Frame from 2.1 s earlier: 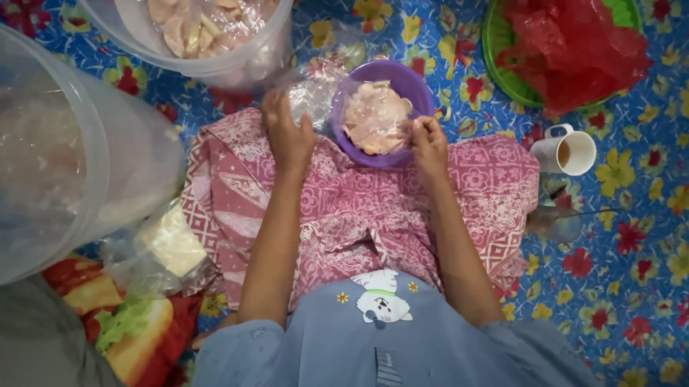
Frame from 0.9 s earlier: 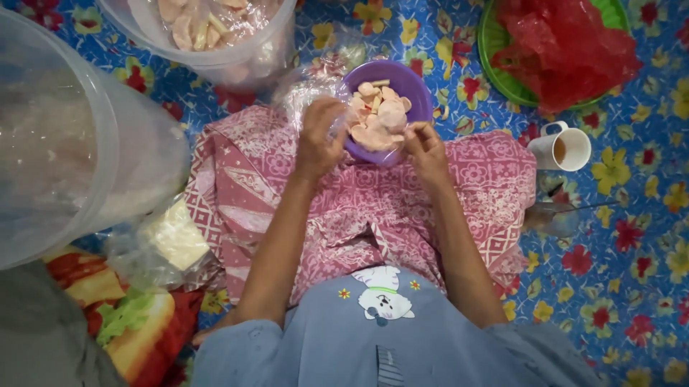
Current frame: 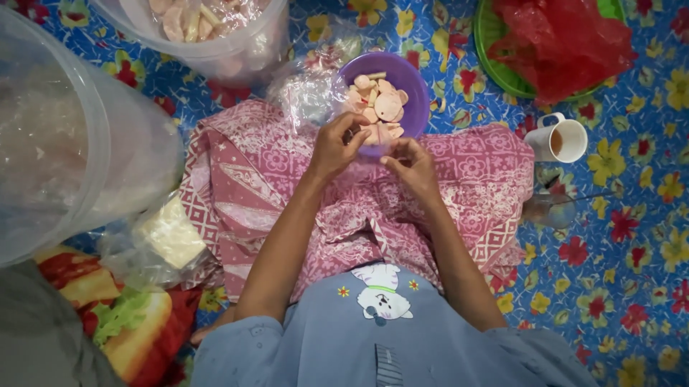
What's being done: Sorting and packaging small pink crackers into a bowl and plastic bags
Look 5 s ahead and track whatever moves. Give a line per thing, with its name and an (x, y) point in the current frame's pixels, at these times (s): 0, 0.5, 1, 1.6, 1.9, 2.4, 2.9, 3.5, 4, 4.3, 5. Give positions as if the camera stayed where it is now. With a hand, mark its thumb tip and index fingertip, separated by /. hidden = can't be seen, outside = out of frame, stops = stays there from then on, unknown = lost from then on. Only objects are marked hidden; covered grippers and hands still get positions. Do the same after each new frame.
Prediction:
small clear plastic bag: (366, 153) (377, 144) (392, 121) (384, 147) (392, 142) (382, 154) (381, 145) (381, 142) (370, 145) (364, 137) (355, 127)
left hand: (369, 131)/(369, 124) (372, 132)/(370, 122) (361, 123)/(361, 116) (376, 156)/(375, 152) (377, 157)/(369, 159) (373, 141)/(390, 120) (376, 127)/(381, 112) (378, 143)/(381, 125) (376, 146)/(377, 124) (367, 135)/(370, 121) (361, 122)/(362, 108)
right hand: (380, 163)/(390, 148) (398, 150)/(397, 147) (402, 143)/(405, 139) (396, 148)/(401, 148) (411, 136)/(411, 141) (399, 147)/(396, 152) (398, 143)/(406, 127) (391, 146)/(391, 142) (383, 149)/(377, 139) (398, 123)/(392, 114) (399, 110)/(400, 97)

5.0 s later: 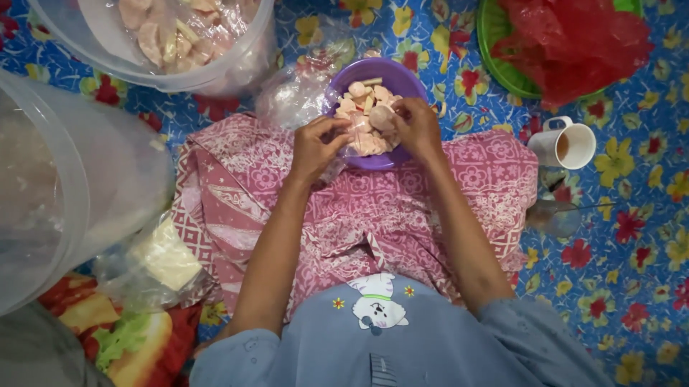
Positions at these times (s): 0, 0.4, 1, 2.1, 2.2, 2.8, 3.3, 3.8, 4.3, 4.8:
small clear plastic bag: (347, 145) (355, 148) (364, 154) (355, 173) (357, 171) (346, 170) (381, 145) (446, 108) (450, 92) (450, 92)
large bear-shaped pink cracker: (383, 118) (377, 137) (364, 150) (356, 160) (356, 158) (344, 165) (379, 148) (442, 109) (448, 85) (448, 85)
left hand: (353, 140)/(352, 126) (356, 145)/(355, 130) (360, 166)/(360, 139) (353, 143)/(346, 127) (351, 141)/(347, 136) (355, 140)/(352, 138) (360, 160)/(361, 151) (349, 143)/(347, 136) (282, 120)/(277, 109) (283, 113)/(278, 101)
right hand: (394, 121)/(394, 109) (390, 141)/(393, 131) (379, 152)/(382, 142) (369, 160)/(369, 145) (369, 159)/(370, 144) (362, 165)/(361, 155) (399, 146)/(406, 135) (468, 121)/(475, 120) (465, 104)/(480, 88) (375, 107)/(376, 96)

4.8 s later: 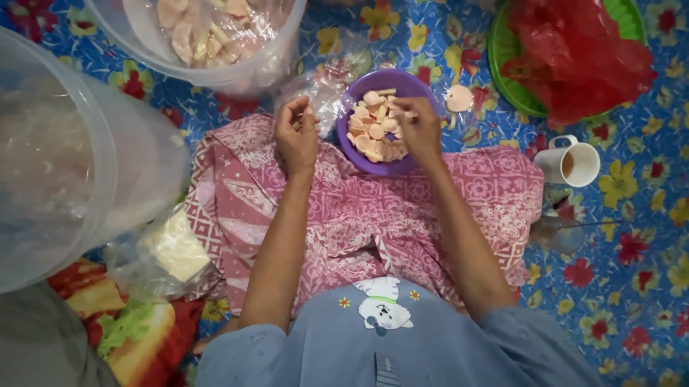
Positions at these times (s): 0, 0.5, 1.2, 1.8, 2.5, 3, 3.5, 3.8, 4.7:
small clear plastic bag: hidden hidden (359, 116) (387, 125) (398, 125) (383, 127) (409, 110) (408, 113) (388, 151)
left hand: (307, 111)/(303, 100) (339, 109)/(335, 96) (324, 122)/(319, 101) (331, 123)/(323, 106) (344, 121)/(347, 121) (341, 116)/(343, 119) (316, 108)/(294, 89) (322, 105)/(296, 79) (383, 162)/(383, 158)
right hand: (392, 113)/(394, 103) (347, 111)/(348, 109) (379, 131)/(381, 133) (417, 136)/(419, 140) (430, 143)/(429, 147) (406, 141)/(408, 140) (423, 129)/(425, 131) (418, 133)/(422, 131) (392, 153)/(390, 154)

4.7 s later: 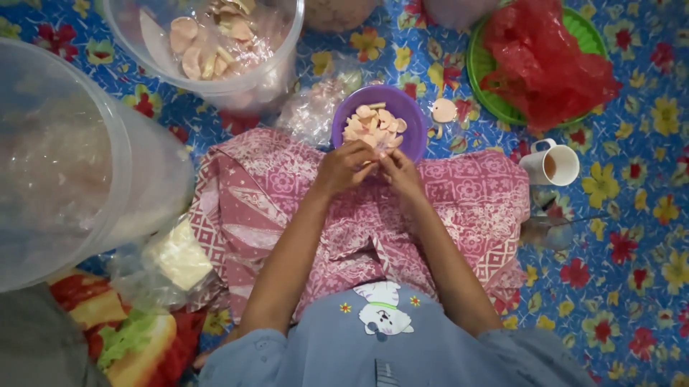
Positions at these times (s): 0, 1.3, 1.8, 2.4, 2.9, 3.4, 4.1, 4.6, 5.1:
small clear plastic bag: (377, 154) (370, 141) (367, 135) (368, 137) (348, 124) (350, 130) (361, 142) (361, 135) (337, 117)
small round pink cracker: hidden hidden hidden hidden hidden hidden (373, 149) (358, 141) (326, 123)
left hand: (373, 165)/(373, 161) (364, 144)/(359, 145) (349, 131)/(347, 123) (363, 144)/(358, 123) (339, 128)/(330, 115) (343, 137)/(335, 123) (355, 151)/(349, 131) (356, 144)/(350, 123) (326, 121)/(311, 101)
right hand: (381, 155)/(379, 157) (392, 143)/(382, 147) (394, 146)/(384, 141) (388, 158)/(369, 146) (366, 155)/(364, 146) (368, 154)/(373, 148) (371, 151)/(378, 143) (372, 141)/(374, 138) (371, 141)/(371, 135)

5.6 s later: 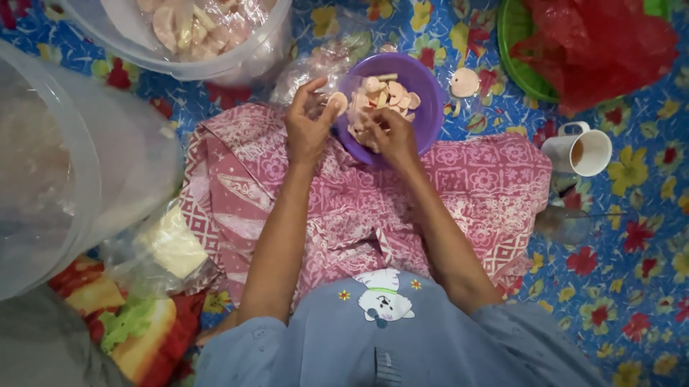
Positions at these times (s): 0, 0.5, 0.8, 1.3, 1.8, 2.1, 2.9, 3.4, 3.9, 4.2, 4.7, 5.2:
small clear plastic bag: (346, 97) (365, 106) (372, 114) (370, 116) (382, 121) (368, 135) (361, 139) (364, 138) (477, 59) (467, 80) stops
small round pink cracker: (337, 103) (354, 111) (360, 119) (362, 121) (368, 127) (363, 147) (357, 150) (357, 151) (463, 64) (452, 71) stops
small round pink cracker: hidden (376, 119) (378, 119) (381, 118) (385, 116) (371, 125) (364, 137) (370, 142) (476, 62) (463, 75) stops
left hand: (340, 102)/(323, 77) (358, 118)/(345, 91) (369, 132)/(354, 98) (360, 130)/(351, 99) (372, 143)/(364, 118) (371, 139)/(367, 119) (363, 122)/(361, 121) (354, 113)/(358, 126) (334, 104)/(342, 104) (332, 107)/(337, 104) (274, 89)/(281, 86) (303, 87)/(300, 77)
right hand: (365, 125)/(368, 119) (382, 126)/(386, 119) (384, 128)/(385, 119) (388, 131)/(390, 129) (398, 130)/(401, 126) (380, 135)/(382, 130) (373, 131)/(375, 129) (379, 141)/(380, 141) (488, 95)/(493, 85) (455, 125)/(459, 116) (451, 117)/(463, 119) (418, 112)/(423, 98)

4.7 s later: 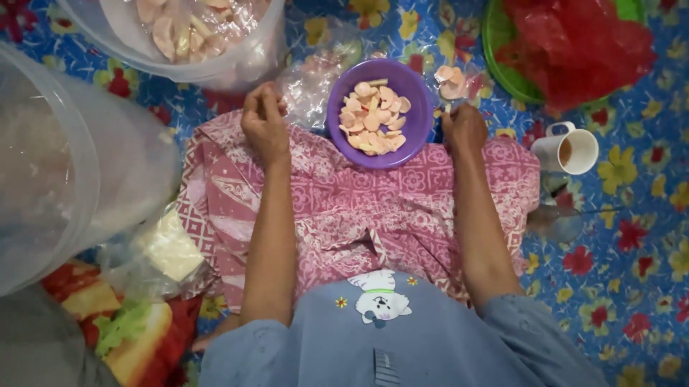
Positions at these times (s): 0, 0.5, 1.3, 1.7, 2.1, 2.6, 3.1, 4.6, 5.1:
small clear plastic bag: hidden hidden hidden (336, 112) (353, 146) (360, 135) (360, 136) (367, 134) (369, 135)
left hand: (268, 90)/(274, 87) (296, 89)/(293, 80) (313, 98)/(314, 93) (326, 105)/(327, 110) (354, 144)/(351, 147) (339, 126)/(337, 113) (362, 139)/(360, 134) (360, 139)/(361, 123) (356, 140)/(351, 122)
right hand: (442, 117)/(453, 119) (408, 112)/(412, 97) (415, 105)/(414, 100) (400, 128)/(397, 122) (367, 147)/(364, 141) (382, 143)/(384, 140) (362, 143)/(365, 139) (383, 143)/(375, 139) (394, 135)/(388, 124)

